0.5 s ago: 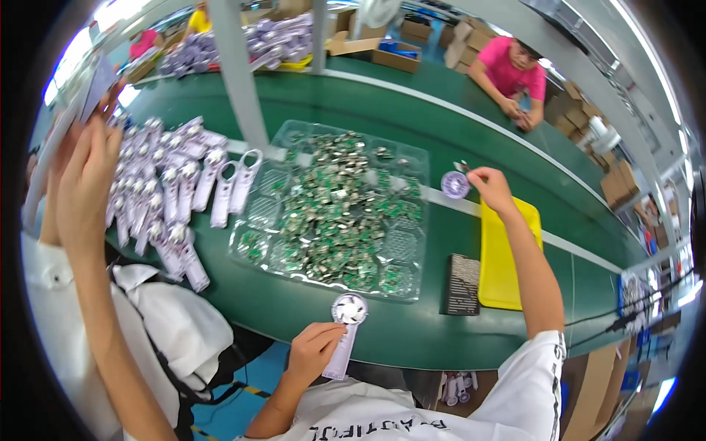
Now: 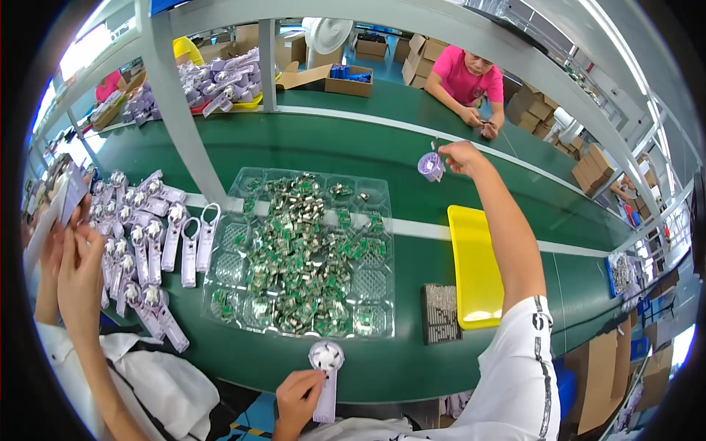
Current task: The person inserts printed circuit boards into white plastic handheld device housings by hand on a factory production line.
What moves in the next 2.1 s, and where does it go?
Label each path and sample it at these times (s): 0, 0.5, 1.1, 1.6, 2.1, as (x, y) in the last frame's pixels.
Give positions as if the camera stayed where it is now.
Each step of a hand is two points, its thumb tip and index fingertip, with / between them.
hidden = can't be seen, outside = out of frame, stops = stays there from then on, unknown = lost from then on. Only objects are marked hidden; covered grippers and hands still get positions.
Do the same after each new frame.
round purple fan part with wired circuit board: (430, 165) (400, 121) (346, 107) (331, 103) (330, 97)
left hand: (317, 385)/(318, 379) (83, 365)/(74, 347) (126, 189)/(124, 154) (74, 317)/(66, 299) (190, 321)/(193, 307)
right hand: (432, 149)/(434, 154) (407, 106)/(407, 110) (349, 116)/(351, 116) (330, 117)/(331, 116) (349, 146)/(349, 135)

